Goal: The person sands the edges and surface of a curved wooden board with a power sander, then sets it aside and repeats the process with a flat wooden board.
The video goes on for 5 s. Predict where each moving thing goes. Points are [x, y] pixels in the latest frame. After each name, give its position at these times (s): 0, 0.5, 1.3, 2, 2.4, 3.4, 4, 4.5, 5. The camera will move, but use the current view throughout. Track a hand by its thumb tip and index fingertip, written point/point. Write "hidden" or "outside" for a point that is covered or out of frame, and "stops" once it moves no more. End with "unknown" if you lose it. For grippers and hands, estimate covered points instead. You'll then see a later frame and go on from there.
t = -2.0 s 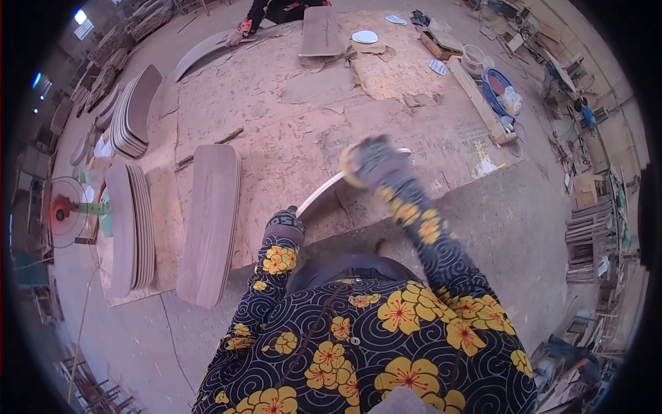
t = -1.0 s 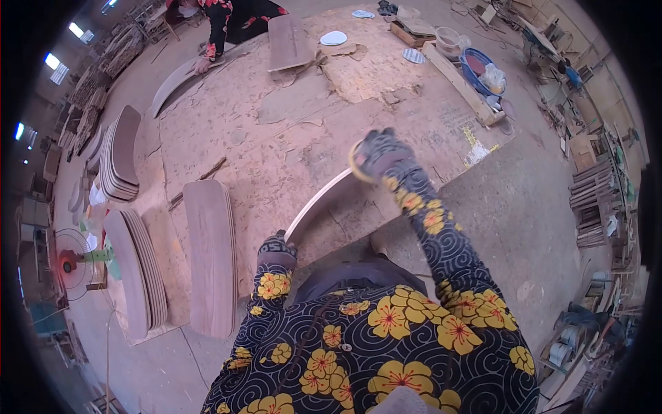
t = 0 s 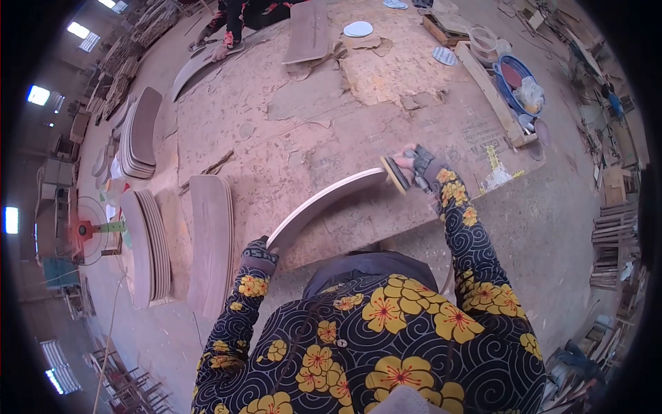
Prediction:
curved wooden board: [323, 200] [322, 203] [323, 203] [320, 200] [322, 198] [306, 209] [288, 209] [280, 202] [279, 194]
power sander with yellow pad: [399, 173] [388, 170] [390, 167] [381, 164] [398, 173] [334, 186] [392, 153] [341, 204] [346, 201]
left hand: [275, 250]/[266, 239] [277, 252]/[265, 241] [277, 253]/[264, 242] [276, 251]/[265, 239] [275, 249]/[264, 236] [276, 250]/[270, 236] [250, 254]/[244, 237] [278, 280]/[272, 258] [260, 253]/[262, 242]
right hand: [396, 163]/[399, 156] [383, 162]/[389, 146] [382, 161]/[382, 148] [382, 165]/[385, 151] [396, 158]/[400, 157] [326, 190]/[339, 171] [380, 148]/[398, 133] [335, 203]/[350, 181] [342, 206]/[359, 180]

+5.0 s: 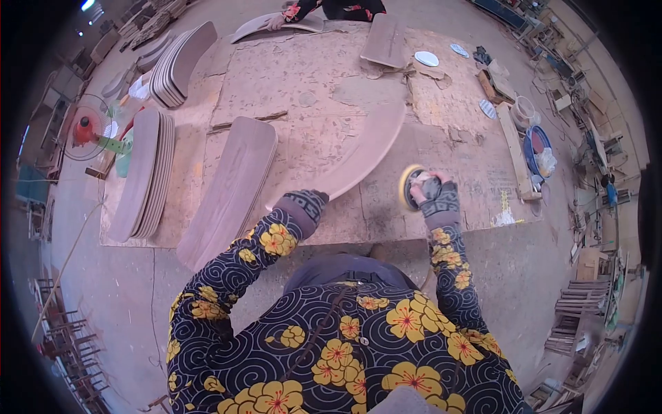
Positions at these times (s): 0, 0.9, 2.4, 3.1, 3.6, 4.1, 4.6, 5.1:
curved wooden board: [357, 160] [344, 183] [342, 178] [344, 176] [343, 178] [341, 181] [357, 178] [360, 175]
power sander with yellow pad: [417, 187] [362, 163] [370, 160] [398, 148] [388, 158] [401, 149] [383, 155] [379, 159]
left hand: [313, 212]/[317, 202] [304, 196]/[293, 182] [304, 192]/[292, 172] [302, 188]/[291, 169] [305, 193]/[294, 178] [304, 195]/[293, 179] [336, 191]/[330, 179] [338, 189]/[328, 179]
right hand: [413, 190]/[433, 174] [355, 167]/[366, 152] [364, 162]/[374, 141] [388, 147]/[403, 136] [379, 156]/[393, 154] [396, 147]/[402, 141] [380, 157]/[387, 142] [381, 160]/[386, 149]

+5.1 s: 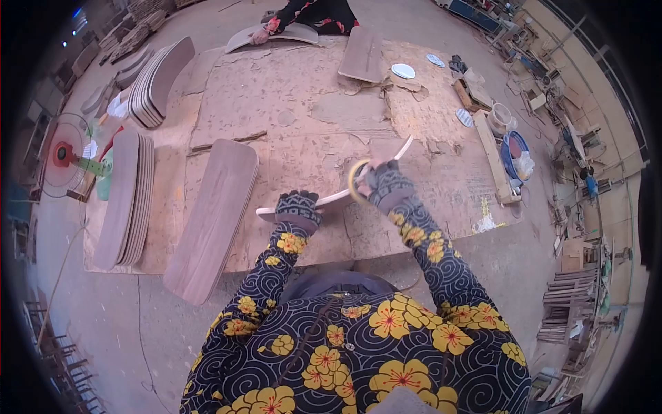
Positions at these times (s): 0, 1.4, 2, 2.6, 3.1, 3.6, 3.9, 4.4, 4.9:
curved wooden board: [343, 196] [353, 192] [348, 196] [331, 203] [350, 192] [337, 196] [339, 191] [358, 186] [373, 181]
power sander with yellow pad: [363, 180] [382, 161] [367, 172] [369, 173] [296, 208] [374, 168] [369, 171] [403, 145] [419, 145]
left hand: [322, 211]/[312, 201] [323, 210]/[308, 200] [321, 211]/[308, 202] [284, 218]/[271, 206] [276, 221]/[265, 207] [288, 214]/[282, 199] [333, 205]/[320, 193] [335, 202]/[318, 193] [373, 190]/[357, 178]
right hand: [365, 182]/[369, 170] [384, 162]/[385, 154] [370, 174]/[370, 166] [367, 170]/[370, 160] [296, 206]/[297, 188] [376, 171]/[374, 161] [365, 184]/[370, 166] [402, 148]/[402, 138] [422, 146]/[420, 141]

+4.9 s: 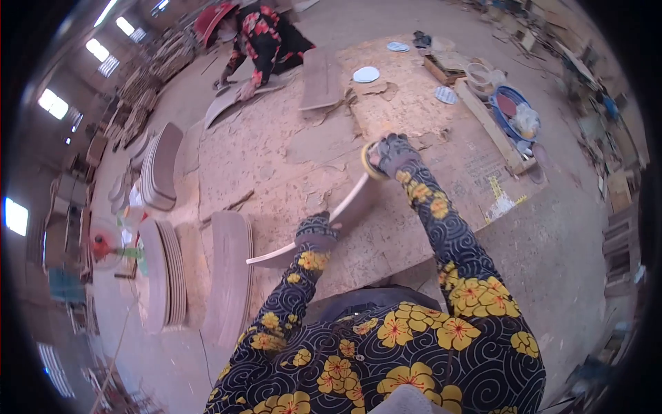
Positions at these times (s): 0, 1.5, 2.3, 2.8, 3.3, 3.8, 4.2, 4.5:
curved wooden board: [339, 214] [398, 252] [400, 258] [398, 255] stops
power sander with yellow pad: [376, 159] [458, 278] [448, 282] [449, 281] [447, 277] [457, 273] [448, 283] [448, 266]
left hand: [340, 224]/[325, 215] [392, 257]/[399, 242] [395, 262]/[393, 247] [393, 261]/[391, 246] [396, 260]/[396, 242] stops
right hand: [378, 160]/[378, 153] [460, 277]/[471, 266] [458, 275]/[458, 272] [457, 276]/[459, 275] [457, 274]/[459, 274] [453, 272]/[468, 267] [458, 277]/[460, 276] [444, 269]/[451, 261]

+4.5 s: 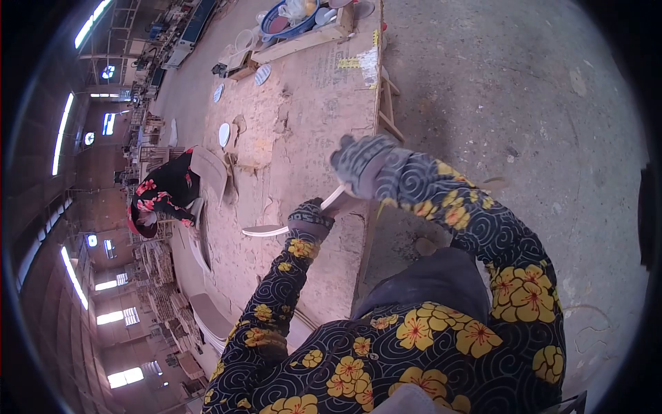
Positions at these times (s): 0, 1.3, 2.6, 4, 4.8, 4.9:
power sander with yellow pad: [350, 168] [401, 164] [390, 157] [368, 153] [357, 161] [370, 157]
right hand: [346, 175]/[349, 161] [394, 156]/[397, 151] [384, 146]/[390, 138] [369, 163]/[374, 147] [356, 168]/[359, 144] [366, 159]/[372, 138]

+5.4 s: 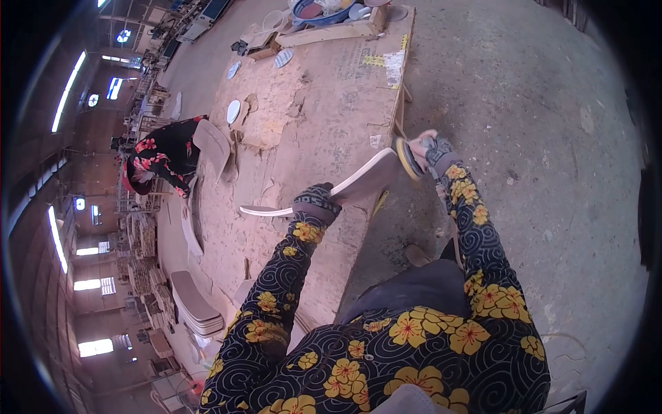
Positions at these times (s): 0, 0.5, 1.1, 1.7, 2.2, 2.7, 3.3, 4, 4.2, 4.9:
curved wooden board: [338, 193] [338, 195] [337, 193] [338, 197] [339, 197] [339, 197] [337, 195] [337, 194] [339, 195] [280, 243]
power sander with yellow pad: [413, 157] [381, 156] [380, 160] [398, 149] [398, 150] [403, 150] [414, 153] [378, 155] [409, 147] [410, 157]
left hand: [344, 200]/[330, 189] [343, 200]/[330, 194] [339, 200]/[330, 190] [339, 202]/[331, 195] [344, 202]/[331, 198] [344, 201]/[332, 200] [339, 203]/[331, 195] [336, 204]/[332, 195] [337, 205]/[331, 195] [251, 265]/[256, 262]
right hand: [412, 147]/[419, 141] [379, 158]/[375, 136] [378, 159]/[379, 138] [393, 138]/[394, 130] [394, 137]/[394, 130] [399, 136]/[401, 132] [410, 142]/[414, 134] [371, 155]/[373, 134] [405, 140]/[407, 130] [407, 162]/[407, 129]

